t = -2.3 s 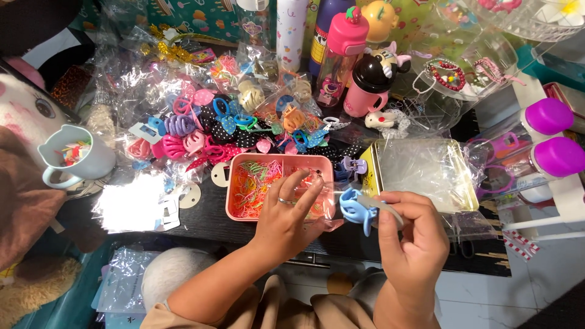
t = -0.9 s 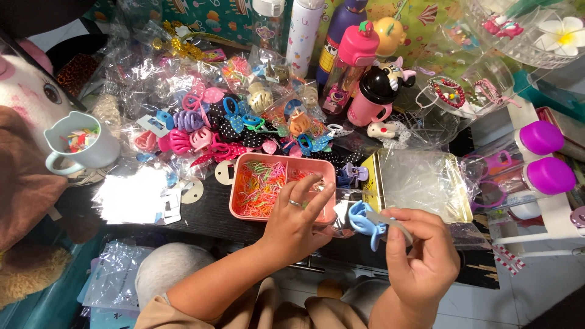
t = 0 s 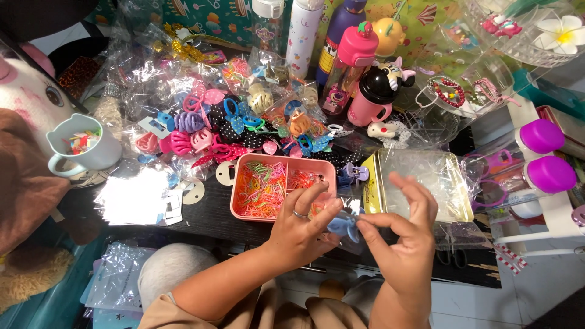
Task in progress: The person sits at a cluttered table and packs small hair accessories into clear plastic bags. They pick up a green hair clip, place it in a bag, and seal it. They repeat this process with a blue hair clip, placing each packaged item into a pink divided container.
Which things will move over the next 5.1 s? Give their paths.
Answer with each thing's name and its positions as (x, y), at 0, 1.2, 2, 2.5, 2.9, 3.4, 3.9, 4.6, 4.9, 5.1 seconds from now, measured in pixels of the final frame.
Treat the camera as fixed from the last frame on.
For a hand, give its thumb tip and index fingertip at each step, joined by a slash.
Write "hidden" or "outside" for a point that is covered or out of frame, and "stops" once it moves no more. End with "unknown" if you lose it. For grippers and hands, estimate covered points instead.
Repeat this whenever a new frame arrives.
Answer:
blue claw hair clip on a round card: (344, 226) (335, 216) (331, 217) (326, 214) (310, 199) (346, 212) (330, 214) (326, 211) stops
small clear plastic bag: (344, 224) (345, 217) (344, 217) (344, 209) (329, 196) (345, 203) (333, 208) (333, 204) stops
left hand: (331, 225)/(339, 205) (341, 227)/(343, 196) (338, 227)/(344, 195) (327, 217)/(336, 190) (308, 197)/(318, 166) (307, 200)/(331, 172) (314, 185)/(322, 178) (309, 178)/(317, 170) (312, 178)/(318, 170) (314, 179)/(318, 172)
right hand: (360, 220)/(360, 218) (360, 209)/(359, 213) (357, 216)/(354, 214) (370, 219)/(382, 228) (362, 210)/(368, 197) (399, 199)/(398, 202) (368, 196)/(369, 202) (366, 187)/(367, 183) stops

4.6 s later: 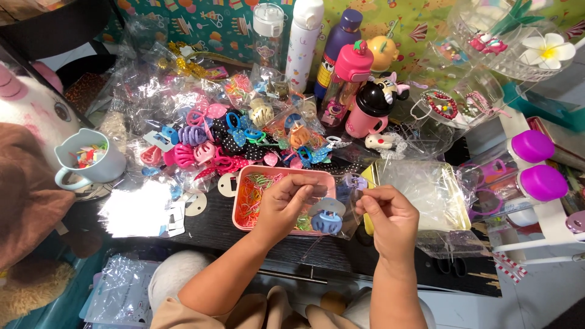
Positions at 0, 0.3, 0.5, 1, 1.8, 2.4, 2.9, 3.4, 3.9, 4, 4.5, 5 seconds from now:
blue claw hair clip on a round card: (326, 220) (327, 222) (324, 219) (327, 225) (326, 239) (323, 241) (322, 232) (323, 237) (321, 235) (327, 229) (322, 223) (325, 220)
small clear plastic bag: (333, 213) (333, 214) (331, 211) (333, 217) (333, 231) (330, 235) (329, 229) (334, 237) (327, 232) (329, 224) (327, 219) (328, 215)
left hand: (310, 188)/(317, 180) (312, 188)/(318, 180) (314, 189)/(318, 182) (311, 192)/(312, 183) (307, 204)/(310, 205) (298, 203)/(302, 214) (308, 206)/(307, 206) (312, 220)/(313, 220) (312, 211)/(313, 207) (318, 221)/(322, 183) (320, 205)/(320, 201) (319, 197)/(323, 193)
right hand: (365, 196)/(366, 192) (362, 196)/(365, 191) (365, 197)/(366, 193) (371, 201)/(377, 197) (371, 226)/(373, 227) (372, 235)/(365, 237) (379, 240)/(362, 242) (347, 251)/(354, 234) (344, 237)/(350, 228) (345, 231)/(349, 222) (332, 225)/(337, 204) (349, 212)/(352, 213)

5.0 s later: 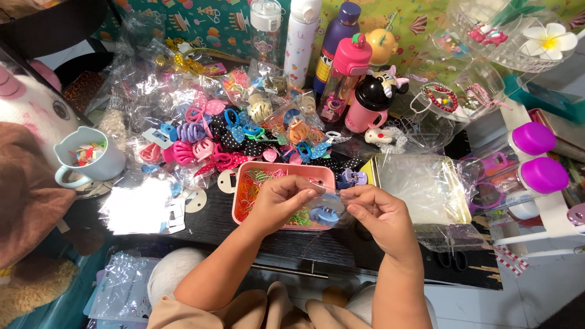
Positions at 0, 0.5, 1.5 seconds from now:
blue claw hair clip on a round card: (324, 214) (320, 213) (314, 175)
small clear plastic bag: (326, 209) (323, 206) (313, 168)
left hand: (318, 191)/(321, 187) (308, 183)/(310, 190) (304, 192)/(314, 163)
right hand: (348, 206)/(351, 207) (343, 207)/(345, 207) (348, 201)/(355, 182)

